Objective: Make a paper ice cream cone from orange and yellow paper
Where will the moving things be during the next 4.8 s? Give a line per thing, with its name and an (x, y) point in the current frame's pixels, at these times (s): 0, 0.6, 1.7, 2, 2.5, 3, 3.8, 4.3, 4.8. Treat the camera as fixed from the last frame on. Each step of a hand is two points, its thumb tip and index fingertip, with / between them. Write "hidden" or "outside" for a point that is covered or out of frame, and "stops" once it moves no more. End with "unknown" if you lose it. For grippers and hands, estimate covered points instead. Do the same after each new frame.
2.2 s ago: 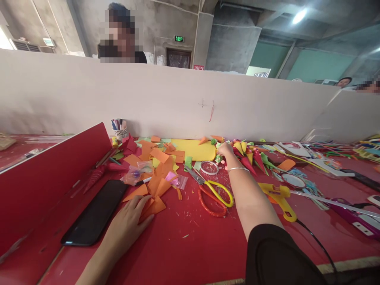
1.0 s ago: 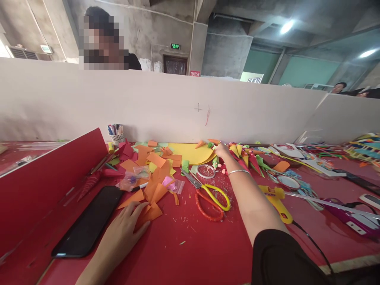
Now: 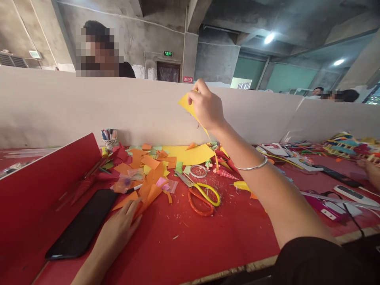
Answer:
yellow paper sheet: (191, 109) (177, 122) (177, 211) (174, 196) (179, 202) (184, 202) (184, 217) (175, 245) (173, 259)
left hand: (138, 214)/(142, 200) (162, 192)/(156, 175) (167, 203)/(169, 205) (162, 193)/(166, 198) (167, 201)/(171, 199) (172, 200)/(176, 201) (174, 200)/(178, 200) unknown
right hand: (193, 96)/(189, 103) (240, 76)/(218, 87) outside (196, 193)/(207, 163) (195, 193)/(191, 180) (199, 191)/(196, 185) (200, 200)/(195, 190) (201, 198)/(198, 195) (200, 212)/(215, 225)

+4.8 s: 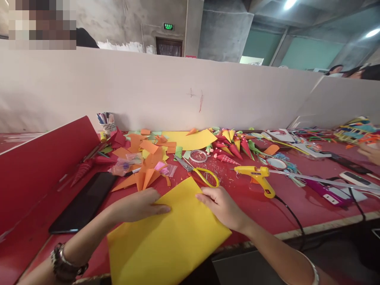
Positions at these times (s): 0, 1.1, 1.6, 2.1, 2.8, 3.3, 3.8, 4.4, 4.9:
yellow paper sheet: (169, 236) (159, 225) (165, 217) (172, 212) (175, 210) (174, 205) (172, 209) (173, 210) (174, 212)
left hand: (170, 207)/(155, 213) (157, 192)/(153, 202) (165, 185)/(160, 194) (170, 184)/(169, 188) (172, 183)/(172, 183) (161, 271)/(179, 233) outside/(146, 257) outside/(141, 260) (118, 282)/(142, 259)
right hand: (196, 195)/(211, 207) (204, 189)/(199, 191) (203, 184)/(195, 177) (179, 265)/(174, 218) unknown

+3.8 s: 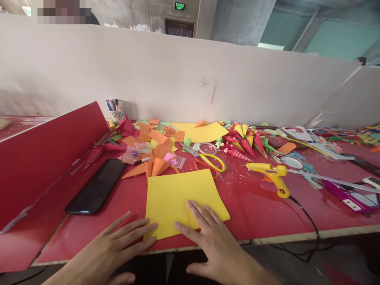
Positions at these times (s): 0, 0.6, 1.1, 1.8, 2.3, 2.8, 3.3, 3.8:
yellow paper sheet: (182, 199) (182, 200) (183, 202) (179, 199) (192, 210) (211, 193) (221, 213) (215, 231)
left hand: (133, 279)/(157, 243) (128, 275)/(152, 244) (130, 262)/(152, 244) (152, 220)/(157, 226) (184, 192)/(175, 200) (139, 166)/(135, 172) (178, 188)/(183, 188) (196, 203)/(204, 190)
right hand: (188, 275)/(177, 224) outside/(168, 235) (231, 250)/(221, 221) (203, 211)/(199, 217) (191, 193)/(195, 200) (231, 172)/(225, 178) (241, 183)/(236, 188) (217, 196)/(212, 201)

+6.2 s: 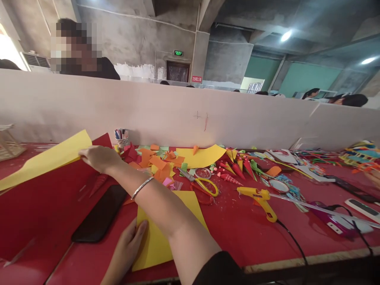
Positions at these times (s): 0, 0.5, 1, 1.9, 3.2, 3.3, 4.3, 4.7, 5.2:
yellow paper sheet: (159, 236) (162, 220) (186, 230) (168, 236) (187, 233) (187, 232) (177, 246) (188, 226) (182, 226)
left hand: (151, 221)/(150, 223) (145, 217)/(146, 213) (165, 197)/(165, 196) (147, 201)/(145, 204) (164, 202)/(163, 205) (166, 203)/(160, 213) (160, 212)/(161, 218) (155, 227)/(159, 227) (171, 215)/(151, 224)
right hand: (79, 159)/(82, 160) (144, 187)/(140, 169) (178, 195)/(177, 200) (217, 188)/(213, 191) (197, 199)/(197, 205) (196, 199)/(195, 204) (209, 202)/(205, 198) (206, 202)/(206, 209) (179, 251)/(185, 204)

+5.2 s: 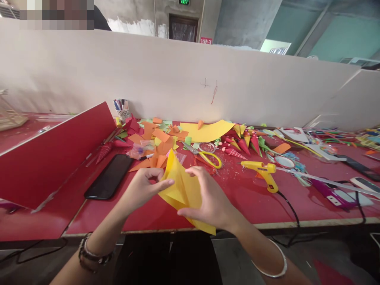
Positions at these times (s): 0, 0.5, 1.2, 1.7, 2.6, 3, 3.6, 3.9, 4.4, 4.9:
yellow paper sheet: (184, 190) (187, 174) (188, 164) (183, 179) (185, 184) (186, 183) (187, 183) (186, 185) (192, 171) (193, 173)
left hand: (173, 180)/(153, 187) (139, 163)/(132, 175) (170, 124)/(170, 137) (169, 132)/(166, 144) (167, 142)/(158, 152) unknown
right hand: (180, 209)/(187, 171) (223, 156)/(228, 169) (214, 138)/(206, 139) (211, 150)/(211, 159) (212, 156)/(218, 167) (219, 156)/(220, 166) (222, 158)/(223, 167) (214, 170)/(209, 166) (221, 164)/(218, 162) (225, 165)/(223, 164)

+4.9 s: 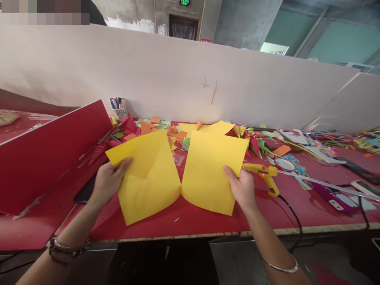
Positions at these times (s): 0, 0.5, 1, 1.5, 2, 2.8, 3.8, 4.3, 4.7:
yellow paper sheet: (191, 176) (196, 176) (201, 175) (213, 192) (207, 197) (189, 210) (183, 181) (186, 186) (185, 176)
yellow paper half sheet: hidden hidden hidden (112, 130) (193, 130) (193, 142) stops
left hand: (134, 161)/(133, 164) (144, 186)/(147, 182) (136, 179)/(135, 183) (96, 129)/(93, 131) (192, 141)/(190, 143) (177, 169)/(179, 174) (172, 167)/(173, 172) (186, 183)/(189, 187) (182, 173)/(185, 178)
right hand: (225, 167)/(223, 166) (224, 175)/(221, 170) (225, 180)/(221, 179) (231, 193)/(227, 187) (226, 197)/(229, 182) (220, 201)/(206, 193) (201, 166)/(199, 169) (199, 165)/(201, 168) (197, 167)/(192, 160)

